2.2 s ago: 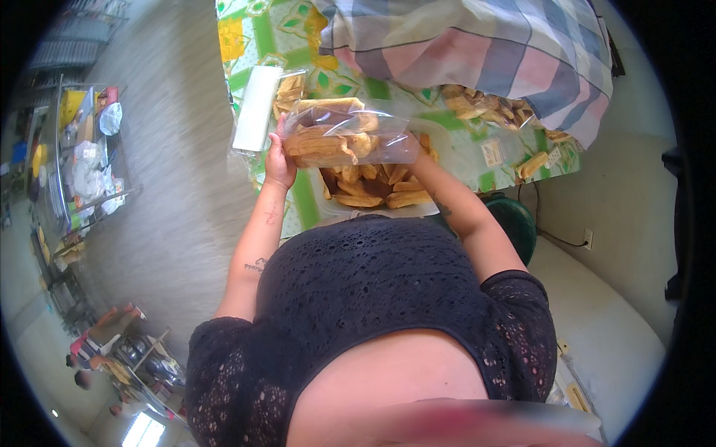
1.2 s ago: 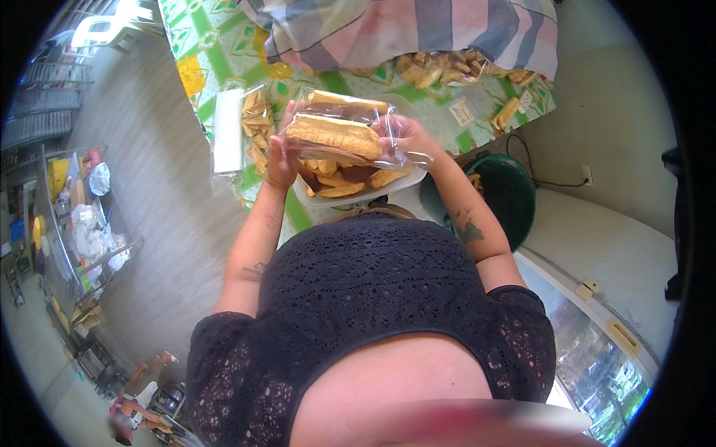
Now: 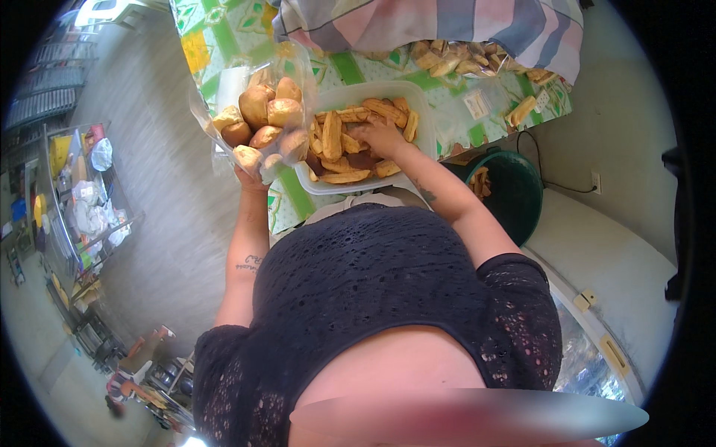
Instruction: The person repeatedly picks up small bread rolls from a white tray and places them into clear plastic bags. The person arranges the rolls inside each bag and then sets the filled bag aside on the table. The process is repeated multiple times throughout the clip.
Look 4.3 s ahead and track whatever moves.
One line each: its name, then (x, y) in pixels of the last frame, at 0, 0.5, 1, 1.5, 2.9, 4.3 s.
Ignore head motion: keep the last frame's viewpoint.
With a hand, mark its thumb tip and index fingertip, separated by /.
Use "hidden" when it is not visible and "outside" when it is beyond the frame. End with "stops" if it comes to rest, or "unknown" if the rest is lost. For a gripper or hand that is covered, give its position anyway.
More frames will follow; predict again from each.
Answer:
clear plastic bag of bread rolls: (257, 117) (316, 108) (310, 110) (309, 116) (307, 130) (355, 107)
long golden bread roll: (384, 111) (384, 111) (384, 111) (380, 137) (392, 119) (324, 111)
left hand: (236, 148)/(256, 126) (262, 132)/(290, 113) (262, 133)/(285, 122) (252, 133)/(277, 135) (246, 151)/(257, 129) (303, 108)/(320, 93)
right hand: (369, 140)/(359, 131) (391, 121)/(391, 108) (385, 152)/(379, 145) (386, 139)/(389, 136) (398, 125)/(396, 111) (391, 115)/(387, 103)

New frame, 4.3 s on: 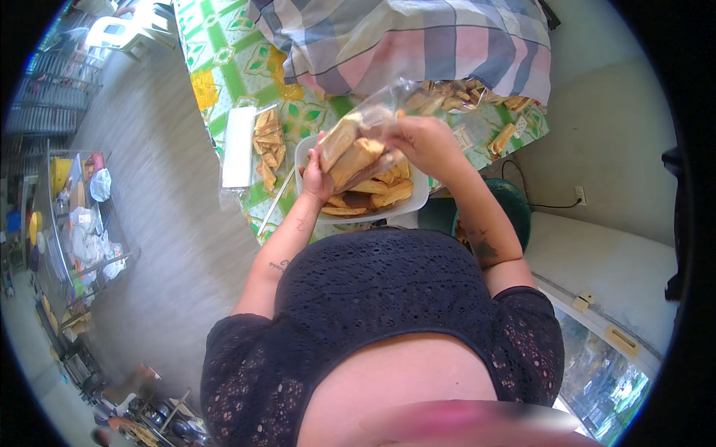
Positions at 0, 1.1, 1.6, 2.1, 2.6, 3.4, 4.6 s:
clear plastic bag of bread rolls: (358, 143) (396, 104) (390, 116) hidden hidden hidden hidden
clear plastic bag: hidden hidden hidden hidden hidden (447, 143) (366, 141)
pink and gray plaid cloth: (408, 42) (423, 26) (437, 23) (430, 34) (419, 46) (411, 50) (411, 50)
left hand: (310, 146)/(324, 133) (384, 59)/(388, 58) (406, 69)/(418, 49) (397, 89)/(419, 85) (417, 138)/(416, 133) (428, 165)/(431, 158) (358, 117)/(354, 108)
right hand: (392, 145)/(389, 136) (399, 125)/(392, 122) (407, 111)/(408, 112) (411, 67)/(411, 62) (436, 142)/(439, 134) (448, 176)/(453, 172) (385, 137)/(374, 123)

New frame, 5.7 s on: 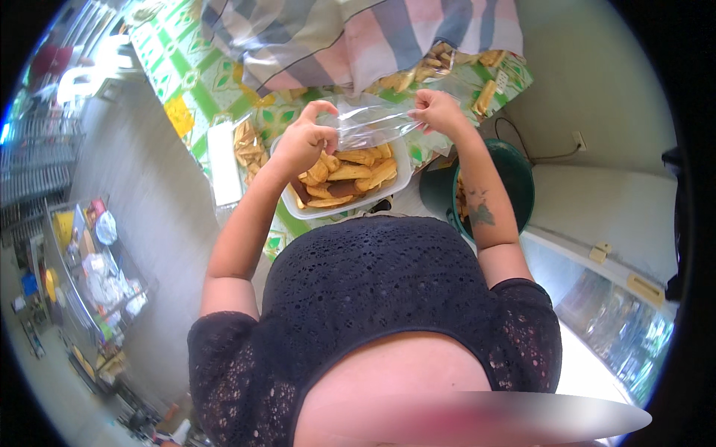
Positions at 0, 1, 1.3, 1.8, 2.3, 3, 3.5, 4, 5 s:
clear plastic bag: (371, 123) (497, 196) (476, 171) (349, 135) (314, 126) (384, 159) (385, 161) (369, 158) (323, 148)
left hand: (315, 142)/(334, 126) (478, 162)/(490, 123) (429, 112)/(433, 105) (283, 142)/(275, 138) (252, 156)/(245, 142) (316, 162)/(306, 122) (306, 148)/(321, 117) (313, 163)/(307, 119) (262, 175)/(263, 139)
right hand: (407, 113)/(419, 113) (479, 192)/(478, 171) (470, 180)/(468, 167) (412, 103)/(400, 116) (377, 92)/(356, 83) (309, 162)/(306, 163) (311, 161)/(313, 164) (311, 155)/(310, 139) (345, 140)/(325, 131)

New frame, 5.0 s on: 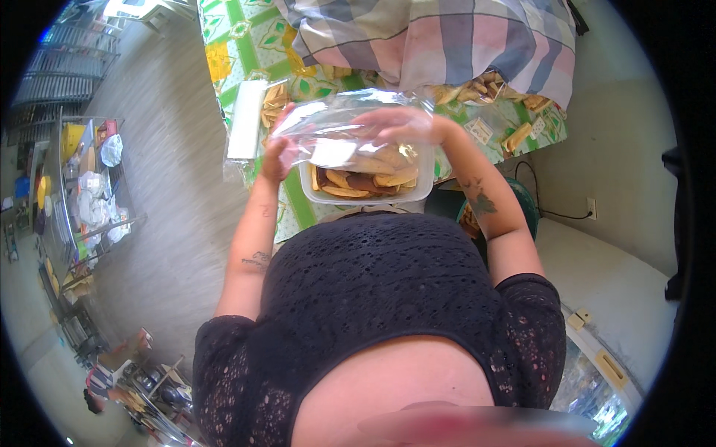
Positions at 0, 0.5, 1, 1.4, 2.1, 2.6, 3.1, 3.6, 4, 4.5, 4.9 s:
clear plastic bag: (352, 132) (323, 102) (321, 100) (317, 112) (304, 105) (324, 107) (317, 130) (314, 131) (325, 118) (365, 137) (315, 118)
dark brown bread roll: hidden (396, 146) (375, 148) (383, 162) hidden hidden hidden hidden hidden hidden hidden
handful of bread rolls: hidden hidden hidden (358, 143) (350, 141) (361, 155) (373, 162) (389, 122) (392, 96) (337, 141) (298, 134)
left hand: (285, 139)/(295, 106) (260, 143)/(283, 121) (260, 145)/(282, 123) (260, 148)/(285, 127) (243, 148)/(271, 126) (260, 138)/(291, 119) (249, 152)/(261, 128) (246, 142)/(261, 127) (247, 127)/(279, 117) (305, 134)/(323, 111) (256, 146)/(284, 129)
right hand: (376, 131)/(359, 116) (388, 156)/(385, 151) (398, 162)/(397, 158) (381, 168)/(385, 158) (350, 153)/(352, 131) (357, 172)/(364, 137) (363, 168)/(368, 137) (412, 147)/(382, 113) (424, 100)/(386, 90) (346, 151)/(319, 124) (399, 177)/(392, 159)

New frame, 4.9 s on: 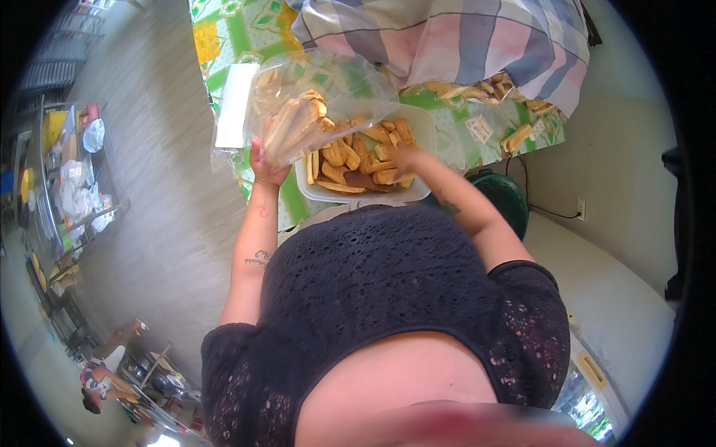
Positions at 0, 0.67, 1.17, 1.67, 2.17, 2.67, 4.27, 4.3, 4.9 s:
clear plastic bag: (313, 110) (311, 130) hidden hidden hidden (289, 141) (374, 138) (373, 139) (362, 135)
handful of bread rolls: (294, 125) (300, 144) hidden hidden hidden (284, 146) (330, 132) (328, 133) (339, 118)
handful of bread rolls: hidden hidden hidden hidden (374, 157) (371, 186) (377, 149) (375, 150) (351, 157)
right hand: (396, 172)/(390, 153) (366, 149)/(376, 121) (377, 136)/(380, 124) (366, 161)/(377, 139) (372, 160)/(375, 131) (382, 201)/(369, 169) (402, 169)/(372, 119) (399, 170)/(369, 118) (380, 165)/(355, 129)

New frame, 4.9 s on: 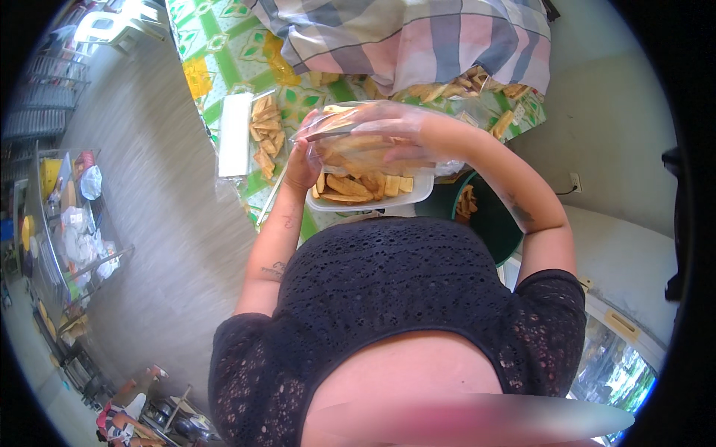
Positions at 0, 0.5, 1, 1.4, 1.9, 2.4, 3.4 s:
clear plastic bag: (364, 136) (373, 144) (313, 123) (294, 146) (282, 150) (308, 132) (312, 135)
handful of bread rolls: (338, 127) (346, 125) (298, 116) (279, 134) (273, 140) (300, 127) (307, 126)
handful of bread rolls: (358, 154) (361, 164) (301, 147) (293, 170) (289, 174) (314, 157) (313, 162)
left hand: (299, 139)/(317, 110) (304, 136)/(319, 99) (249, 141)/(272, 124) (238, 158)/(259, 142) (235, 156)/(264, 131) (254, 141)/(285, 127) (263, 144)/(286, 125)
right hand: (385, 159)/(358, 128) (385, 158)/(392, 133) (407, 104)/(406, 95) (371, 147)/(375, 135) (317, 171)/(324, 156) (365, 159)/(362, 141) (383, 181)/(378, 155)

